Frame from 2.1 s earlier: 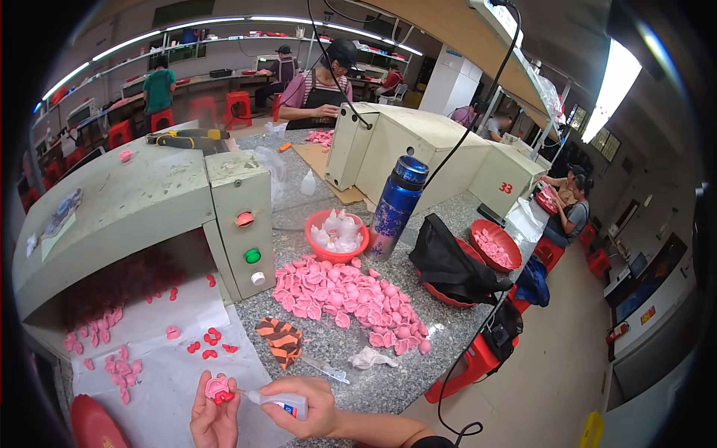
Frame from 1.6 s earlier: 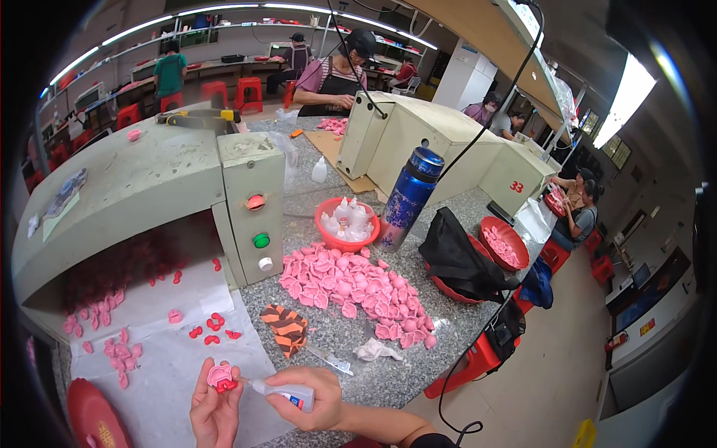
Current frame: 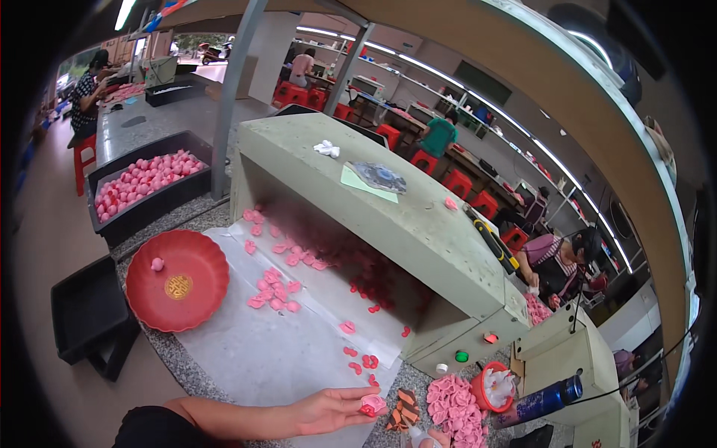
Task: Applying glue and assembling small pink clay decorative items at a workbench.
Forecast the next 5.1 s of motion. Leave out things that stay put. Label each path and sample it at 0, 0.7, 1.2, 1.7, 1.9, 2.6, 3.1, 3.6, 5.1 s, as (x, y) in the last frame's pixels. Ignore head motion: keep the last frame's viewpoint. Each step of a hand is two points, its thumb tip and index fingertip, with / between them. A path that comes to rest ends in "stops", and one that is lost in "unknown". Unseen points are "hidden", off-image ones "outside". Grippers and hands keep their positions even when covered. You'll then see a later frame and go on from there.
pink toy half with red feet: (372, 405) (352, 399) (350, 403) (370, 402) (364, 403) (365, 407) stops
small glue bottle: (420, 438) (405, 441) outside outside outside outside outside outside outside
left hand: (359, 402)/(379, 392) (342, 397)/(358, 381) (337, 399)/(353, 382) (356, 401)/(373, 384) (353, 403)/(370, 385) unknown
right hand: (423, 440)/(431, 436) (403, 437)/(411, 429) (398, 440)/(406, 432) outside outside/(418, 447) (380, 447)/(405, 440) (382, 446)/(406, 440) (382, 446)/(403, 440) outside/(412, 446)

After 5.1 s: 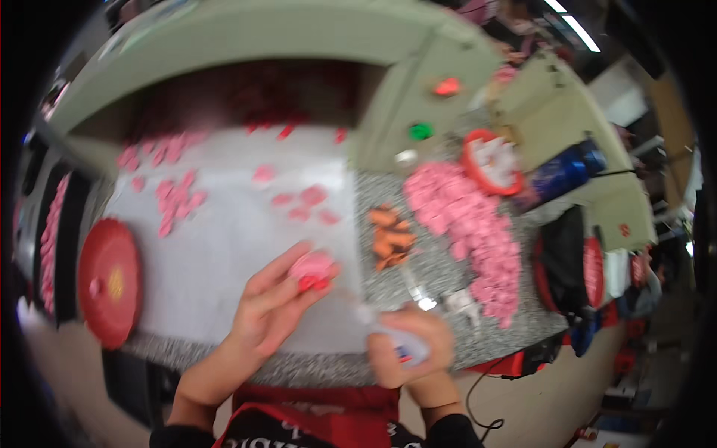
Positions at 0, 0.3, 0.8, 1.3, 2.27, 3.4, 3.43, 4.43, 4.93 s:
pink toy half with red feet: (313, 271) (299, 271) (311, 268) (322, 260) (280, 232) (275, 231) (278, 229) (306, 237) (323, 247)
small glue bottle: (398, 343) (376, 280) (370, 245) (478, 323) (410, 307) (367, 243) (364, 242) (363, 241) (372, 242)
flat metal blade: (417, 289) (417, 289) (417, 289) (417, 289) (383, 303) hidden hidden hidden (331, 314)
left hand: (293, 278)/(304, 239) (281, 278)/(293, 247) (299, 274)/(312, 253) (302, 268)/(317, 239) (282, 250)/(287, 229) (259, 239)/(276, 223) (260, 236)/(278, 220) (286, 244)/(302, 226) (296, 241)/(312, 217)
right hand: (371, 329)/(387, 311) (364, 274)/(361, 263) (381, 231)/(360, 217) (454, 319)/(463, 310) (397, 316)/(405, 308) (358, 248)/(366, 230) (355, 247)/(363, 229) (351, 240)/(368, 223) (354, 243)/(370, 225)

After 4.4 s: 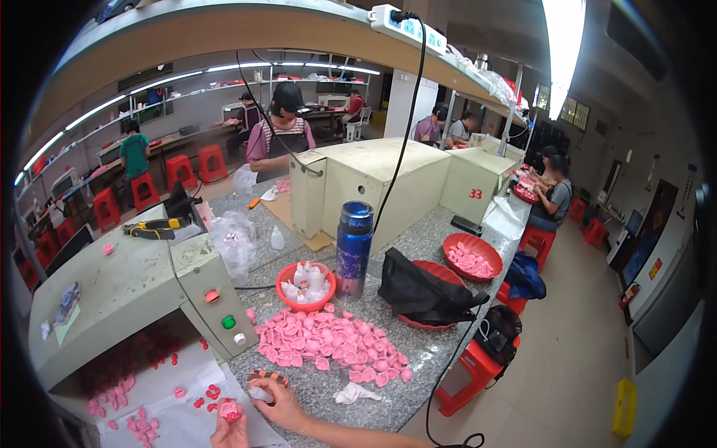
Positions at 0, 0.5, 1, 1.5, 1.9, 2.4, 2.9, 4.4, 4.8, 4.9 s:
pink toy half with red feet: (231, 410) (240, 411) (212, 422) (221, 423) stops
small glue bottle: (261, 394) (268, 392) (259, 395) (276, 434) stops
left hand: (222, 420)/(225, 404) (222, 415)/(222, 396) (203, 433)/(200, 408) (213, 432)/(210, 409) (215, 430)/(214, 407) unknown
right hand: (254, 398)/(256, 382) (257, 398)/(259, 382) (255, 406)/(250, 388) (271, 441)/(263, 422) (273, 440)/(263, 423) (270, 439)/(262, 423) (270, 438)/(261, 423) (271, 438)/(262, 424) (271, 441)/(260, 427) (270, 442)/(259, 429)

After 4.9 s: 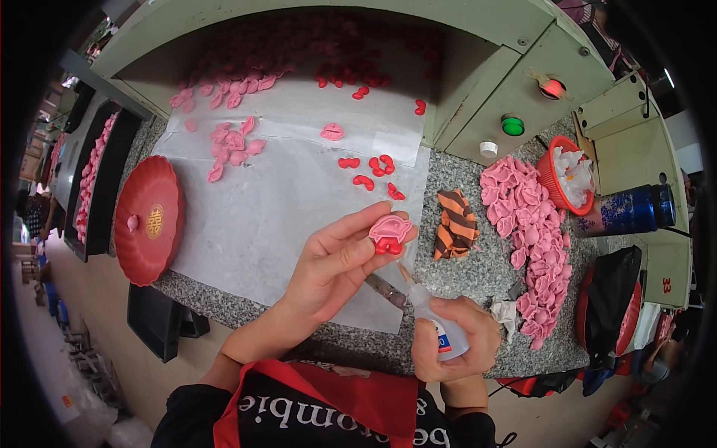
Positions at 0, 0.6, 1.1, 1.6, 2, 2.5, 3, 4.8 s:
pink toy half with red feet: (390, 234) (390, 235) (392, 241) (407, 250) (417, 257) (418, 255) (420, 265) (425, 281)
small glue bottle: (440, 327) (438, 325) (525, 286) (495, 286) (477, 286) (466, 289) (453, 329) (443, 346)
rounded pink toy half: hidden hidden hidden (461, 267) (459, 269) (453, 273) (428, 280) (428, 292)
left hand: (369, 241)/(386, 202) (370, 242)/(387, 203) (372, 241)/(392, 215) (385, 248)/(405, 224) (390, 251)/(416, 232) (387, 244)/(417, 229) (399, 268)/(419, 243) (407, 296)/(427, 267)
right hand: (421, 317)/(439, 300) (421, 315)/(439, 297) (506, 275)/(519, 267) (478, 274)/(482, 270) (470, 279)/(469, 260) (459, 282)/(460, 265) (431, 291)/(446, 272) (427, 300)/(440, 290)

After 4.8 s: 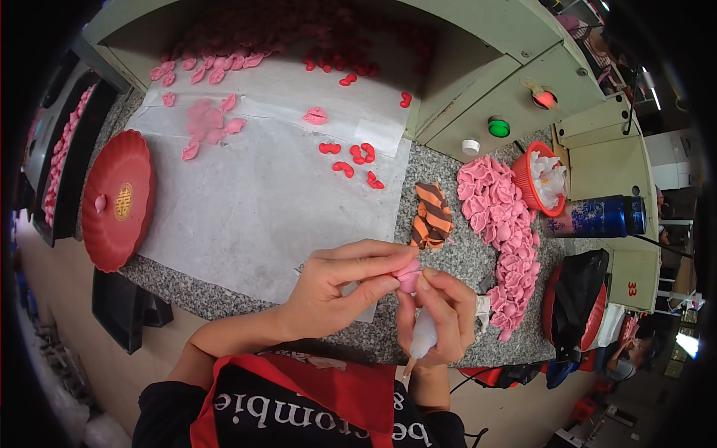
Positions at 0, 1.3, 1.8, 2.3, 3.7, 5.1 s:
pink toy half with red feet: (406, 269) (399, 277) (395, 259) (385, 269) (384, 262) (379, 254)
small glue bottle: (423, 334) (435, 322) (433, 303) (428, 306) (451, 298) (433, 281)
rounded pink toy half: (409, 280) (400, 287) (394, 266) (385, 276) (390, 271) (389, 262)
left hand: (388, 283)/(409, 256) (383, 291)/(400, 269) (371, 269)/(390, 244) (362, 275)/(378, 253) (385, 288)/(390, 247) (382, 274)/(388, 240)
right hand: (406, 289)/(421, 278) (396, 292)/(422, 275) (387, 278)/(429, 247) (376, 291)/(411, 260) (399, 278)/(423, 268) (394, 268)/(396, 255)

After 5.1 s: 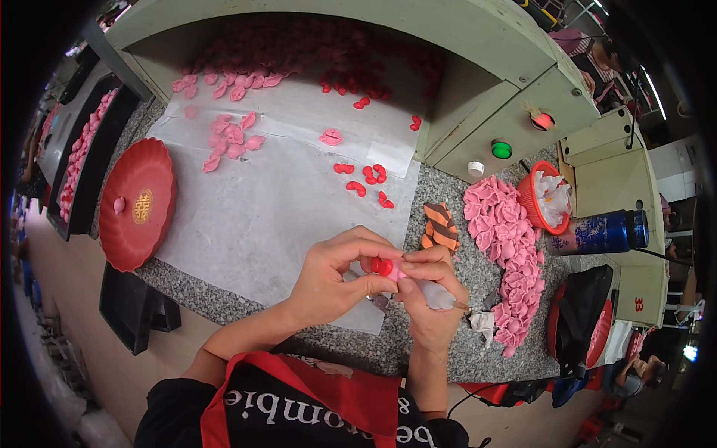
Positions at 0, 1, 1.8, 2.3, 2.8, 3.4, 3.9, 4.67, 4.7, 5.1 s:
pink toy half with red feet: (387, 268) (388, 272) (399, 265) (397, 264) (401, 259) (412, 276) (416, 275) (401, 271) stops
small glue bottle: (436, 295) (433, 293) (416, 280) (430, 284) (435, 279) hidden hidden (431, 292) (432, 293) (425, 295)
left hand: (389, 286)/(395, 255) (395, 289)/(400, 259) (394, 288)/(401, 249) (382, 279)/(392, 252) (387, 274)/(396, 253) (396, 273)/(409, 262) (399, 275)/(411, 267) (390, 275)/(406, 264) (389, 276)/(406, 264) (382, 273)/(396, 262)
right hand: (400, 281)/(402, 269) (399, 284)/(408, 270) (416, 268)/(408, 260) (397, 275)/(401, 241) (401, 270)/(405, 243) (412, 287)/(417, 254) (404, 279)/(421, 259) (393, 285)/(408, 257) (391, 286)/(408, 259) (383, 284)/(403, 254)

